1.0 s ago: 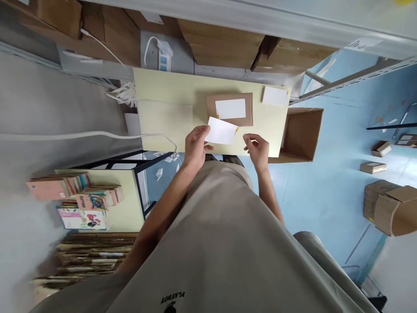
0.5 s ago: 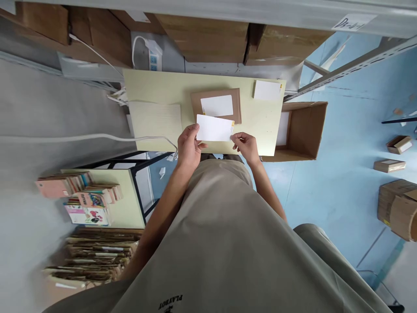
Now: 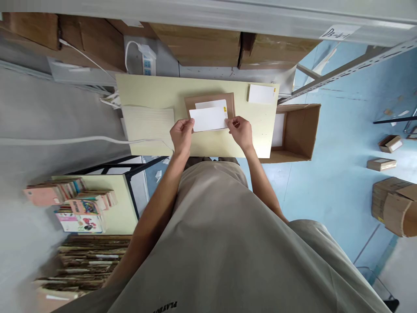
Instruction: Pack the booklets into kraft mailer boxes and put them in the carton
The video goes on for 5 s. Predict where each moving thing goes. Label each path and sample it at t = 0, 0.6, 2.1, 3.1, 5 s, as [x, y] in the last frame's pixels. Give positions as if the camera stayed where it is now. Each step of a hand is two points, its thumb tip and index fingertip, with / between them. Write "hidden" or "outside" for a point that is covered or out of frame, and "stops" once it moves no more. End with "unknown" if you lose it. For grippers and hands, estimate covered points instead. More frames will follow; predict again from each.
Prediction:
white shipping label: [208, 118] [211, 112] [209, 111] [213, 110] [252, 160]
small kraft mailer box: [210, 106] [210, 106] [210, 106] [210, 106] [254, 173]
left hand: [194, 116]/[191, 122] [198, 110]/[196, 115] [199, 112]/[198, 114] [200, 115]/[198, 116] [240, 178]/[238, 175]
right hand: [224, 118]/[228, 126] [229, 113]/[227, 116] [215, 104]/[215, 108] [197, 104]/[205, 111] [268, 175]/[268, 168]

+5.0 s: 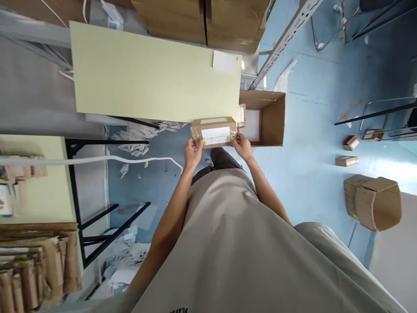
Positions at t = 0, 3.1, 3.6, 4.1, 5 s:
small kraft mailer box: [214, 132] [248, 133] [245, 110] [245, 110] hidden
right hand: [230, 138]/[232, 135] [254, 131]/[255, 132] [246, 113]/[247, 111] [256, 132]/[255, 137] [175, 133]/[184, 136]

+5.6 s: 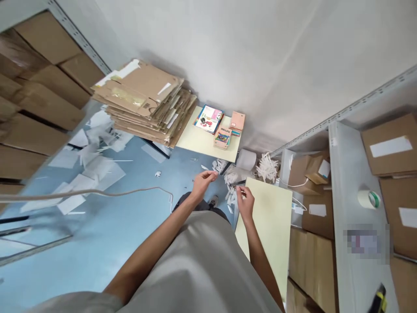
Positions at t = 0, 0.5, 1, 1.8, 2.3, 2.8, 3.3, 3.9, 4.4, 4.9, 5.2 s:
small pink booklet with blue cover picture: [223, 136] [223, 136] [222, 136] [250, 159] [281, 225] [297, 246] [296, 253] [296, 255] [295, 258] [301, 256] [298, 254]
left hand: [218, 174]/[216, 176] [213, 146]/[214, 143] [216, 142]/[216, 141] [244, 159]/[240, 161] [277, 217]/[269, 216] [287, 247]/[283, 243] [293, 242]/[284, 236] [289, 252]/[289, 245] [289, 242]/[287, 239] [298, 243]/[289, 232] [295, 245]/[289, 235]
right hand: [238, 188]/[235, 189] [229, 148]/[228, 151] [222, 145]/[223, 144] [250, 166]/[250, 170] [278, 235]/[275, 234] [289, 245]/[286, 242] [298, 262]/[289, 253] [297, 262]/[290, 251] [295, 268]/[291, 258] [298, 271]/[297, 267] [296, 268]/[292, 261]

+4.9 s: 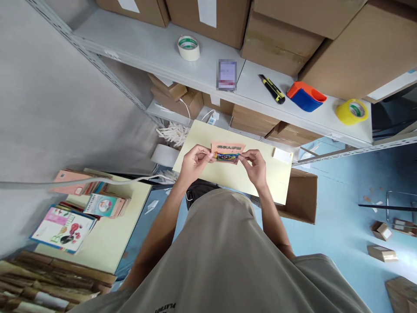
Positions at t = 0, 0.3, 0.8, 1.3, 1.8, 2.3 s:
small pink booklet with blue cover picture: [227, 153] [226, 155] [220, 154] [238, 151] [202, 148] [206, 152]
left hand: [215, 155]/[209, 156] [216, 157]/[213, 155] [206, 149]/[210, 152] [237, 167]/[243, 163] [212, 147]/[216, 147] [200, 155]/[200, 155]
right hand: [240, 157]/[240, 153] [237, 159]/[236, 156] [236, 156]/[232, 159] [224, 152]/[217, 161] [203, 163]/[201, 164] [214, 152]/[215, 155]

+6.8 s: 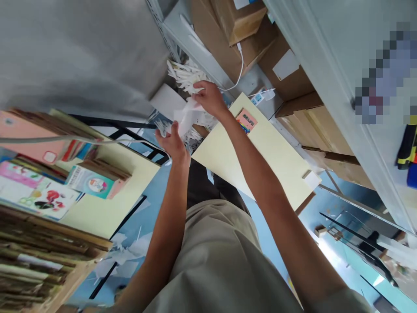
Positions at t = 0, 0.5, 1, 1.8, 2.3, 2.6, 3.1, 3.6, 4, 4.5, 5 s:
translucent white foam wrapping sheet: [184, 117] [189, 136] [195, 151] [286, 187] [285, 171] [291, 180] [271, 185] [256, 174] [261, 177] [262, 174] [262, 174]
left hand: [174, 121]/[156, 120] [161, 129]/[144, 121] [161, 126]/[150, 113] [251, 150]/[244, 144] [253, 147]/[251, 140] [244, 148]/[242, 143] [241, 165]/[238, 159] unknown

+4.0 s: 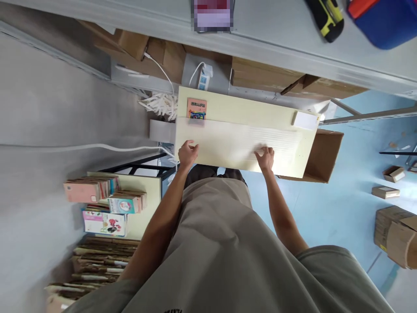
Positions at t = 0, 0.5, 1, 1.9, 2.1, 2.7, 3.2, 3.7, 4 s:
small pink booklet with blue cover picture: [197, 111] [197, 111] [199, 110] [271, 153] [272, 149] stops
translucent white foam wrapping sheet: [238, 146] [236, 143] [236, 143] [236, 143] [236, 143] [238, 143] [228, 142] stops
left hand: [202, 146]/[195, 141] [197, 141]/[191, 126] [197, 115]/[192, 113] [264, 152]/[262, 154] [264, 150]/[263, 151] [263, 147]/[262, 147] [262, 147]/[261, 148] [262, 148]/[260, 146] [267, 153]/[266, 150]
right hand: [256, 152]/[259, 149] [204, 133]/[205, 140] [203, 128]/[203, 137] [277, 156]/[275, 158] [280, 152]/[277, 153] [281, 159]/[279, 161] [264, 156]/[262, 157] [275, 140]/[274, 143] [277, 140]/[277, 140]

